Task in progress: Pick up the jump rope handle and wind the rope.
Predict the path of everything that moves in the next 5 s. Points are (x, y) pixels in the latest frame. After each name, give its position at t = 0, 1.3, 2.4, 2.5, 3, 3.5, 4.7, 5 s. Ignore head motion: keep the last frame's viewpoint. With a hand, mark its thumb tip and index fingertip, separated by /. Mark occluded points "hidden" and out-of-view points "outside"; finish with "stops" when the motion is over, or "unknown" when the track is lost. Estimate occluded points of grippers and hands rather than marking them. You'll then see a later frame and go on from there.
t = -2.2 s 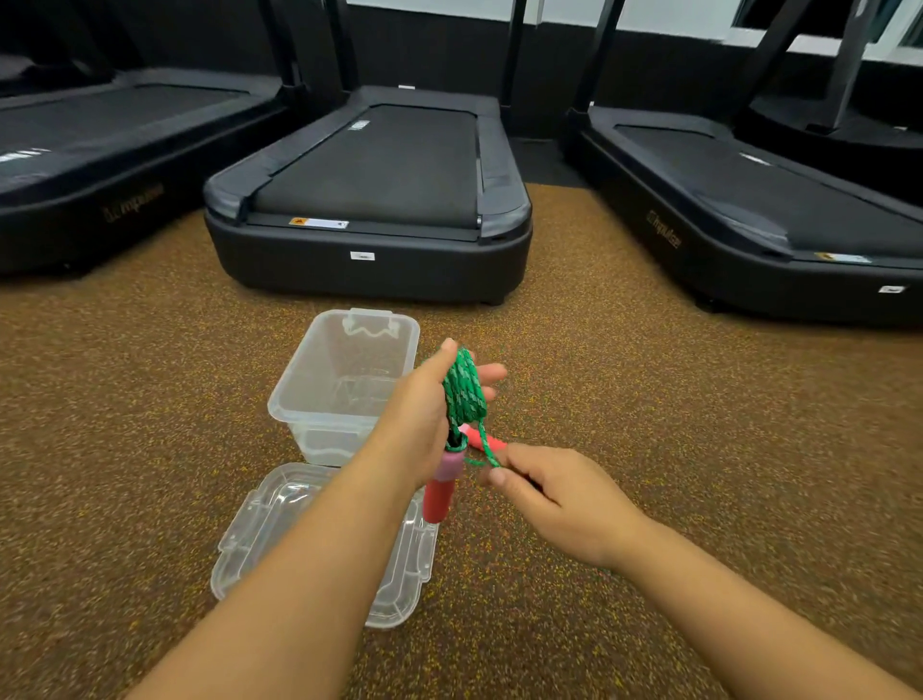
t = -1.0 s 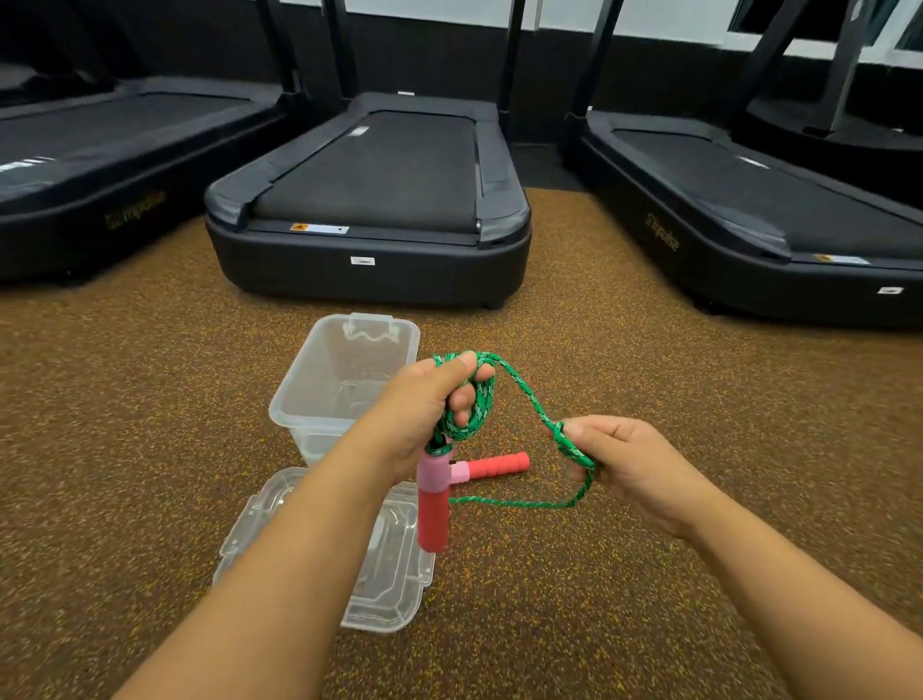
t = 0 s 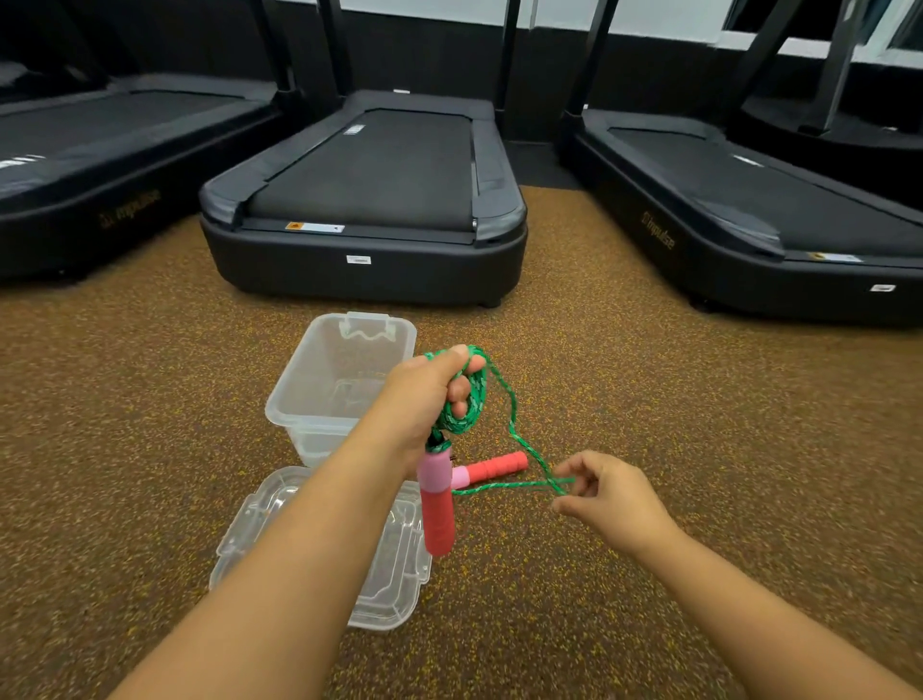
green jump rope with red and pink handles: (456, 430) (464, 434) (490, 444) (485, 431) (487, 434) (503, 462) (501, 462) (501, 477)
left hand: (465, 347)/(486, 367) (462, 354)/(495, 362) (498, 355)/(533, 382) (479, 342)/(520, 359) (485, 361)/(513, 419) (529, 393)/(549, 420) (529, 385)/(519, 457) (518, 367)/(504, 447)
right hand: (548, 508)/(553, 481) (471, 481)/(498, 503) (536, 402)/(525, 440) (522, 429)/(514, 464) (518, 400)/(506, 436) (556, 389)/(549, 425) (528, 399)/(543, 440) (518, 408)/(487, 403)

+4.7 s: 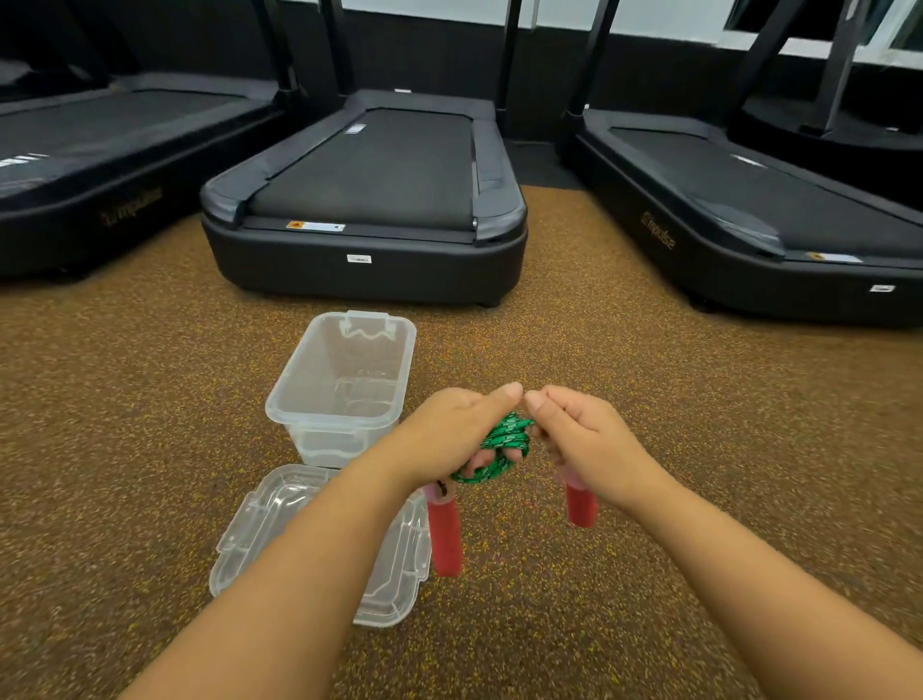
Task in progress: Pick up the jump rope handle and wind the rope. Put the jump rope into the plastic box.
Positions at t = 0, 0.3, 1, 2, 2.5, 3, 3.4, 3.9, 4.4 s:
green jump rope with red and pink handles: (499, 459) (498, 474) (493, 467) (431, 364) (373, 336) (359, 314) (362, 340) (362, 385) (346, 394)
left hand: (527, 383)/(516, 455) (516, 365)/(501, 444) (518, 430)/(515, 422) (425, 321)/(447, 301) (360, 286)/(372, 273) (339, 268)/(354, 247) (344, 298)/(359, 281) (349, 343)/(356, 343) (329, 372)/(328, 374)
right hand: (526, 397)/(540, 438) (515, 405)/(485, 400) (497, 434)/(492, 426) (415, 362)/(432, 334) (318, 429)/(331, 393) (323, 375)/(328, 365) (327, 389)/(335, 382) (330, 420)/(338, 416) (318, 420)/(333, 414)

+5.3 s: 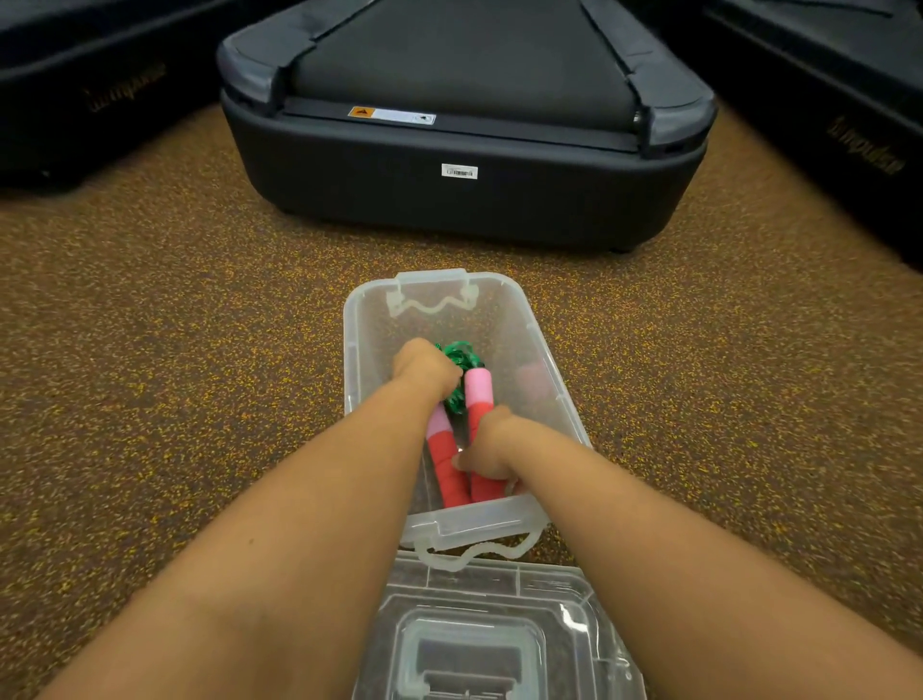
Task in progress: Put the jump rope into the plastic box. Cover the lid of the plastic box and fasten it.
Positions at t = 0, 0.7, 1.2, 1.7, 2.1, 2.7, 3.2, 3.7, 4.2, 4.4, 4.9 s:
clear plastic lid with handle: (483, 647) (483, 647) (483, 647) (483, 647) (483, 647) (464, 668) (474, 666) (570, 480) (491, 383) (464, 363) (459, 379)
left hand: (453, 372)/(426, 363) (444, 410)/(431, 389) (444, 408)/(434, 395) (464, 434)/(455, 422) outside/(457, 623) outside outside outside/(523, 665) (389, 451)/(366, 356) (372, 411)/(371, 350) (369, 390)/(387, 381)
right hand: (459, 459)/(496, 430) (463, 485)/(465, 459) (480, 409)/(463, 392) (509, 509)/(486, 463) outside/(529, 633) outside outside outside/(752, 610) (688, 505)/(661, 470) (611, 427)/(581, 452) (572, 416)/(563, 461)

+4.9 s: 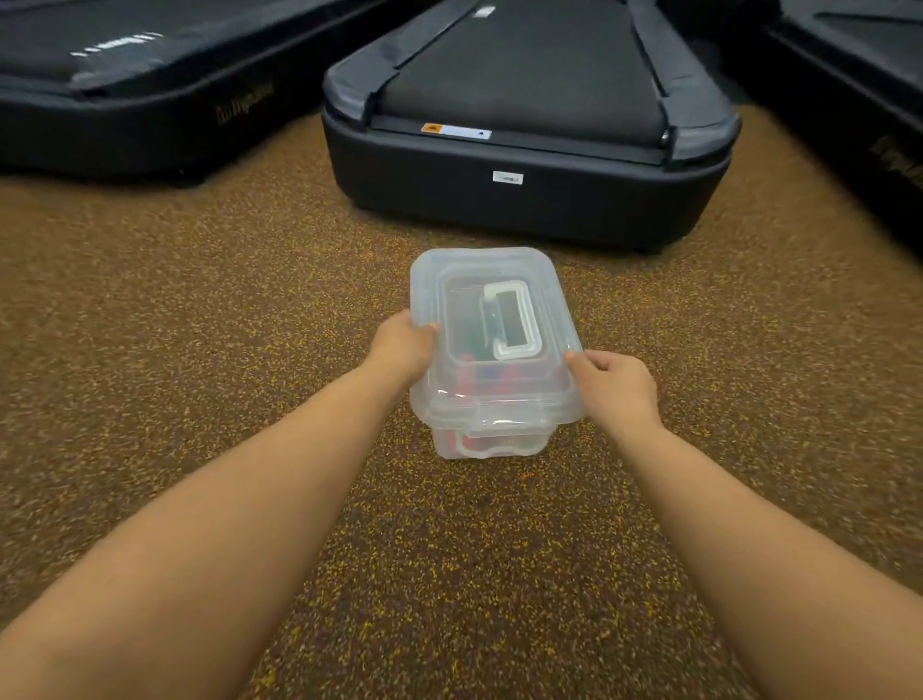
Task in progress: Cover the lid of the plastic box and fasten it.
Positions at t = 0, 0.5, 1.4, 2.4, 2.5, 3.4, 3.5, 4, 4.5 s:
green jump rope with red and pink handles: (487, 358) (487, 358) (523, 484) (519, 480) (519, 480) (519, 480) (519, 480) (519, 480) (525, 495)
clear plastic box: (492, 369) (494, 374) (518, 500) (521, 502) (521, 502) (521, 502) (521, 502) (521, 502) (525, 495)
clear plastic lid with handle: (495, 338) (498, 342) (514, 462) (521, 491) (520, 491) (517, 489) (517, 489) (518, 485) (524, 471)
left hand: (431, 326)/(442, 325) (448, 329)/(420, 342) (458, 452)/(451, 459) (510, 321)/(496, 359) (511, 321)/(501, 357) (537, 349)/(527, 331) (537, 347)/(526, 330) (537, 347)/(521, 332) (519, 576)/(529, 479)
right hand: (575, 354)/(566, 386) (567, 365)/(573, 378) (612, 540)/(615, 542) (566, 338)/(570, 366) (562, 345)/(566, 372) (567, 355)/(565, 344) (566, 355)/(564, 344) (565, 350)/(570, 337) (608, 488)/(632, 441)

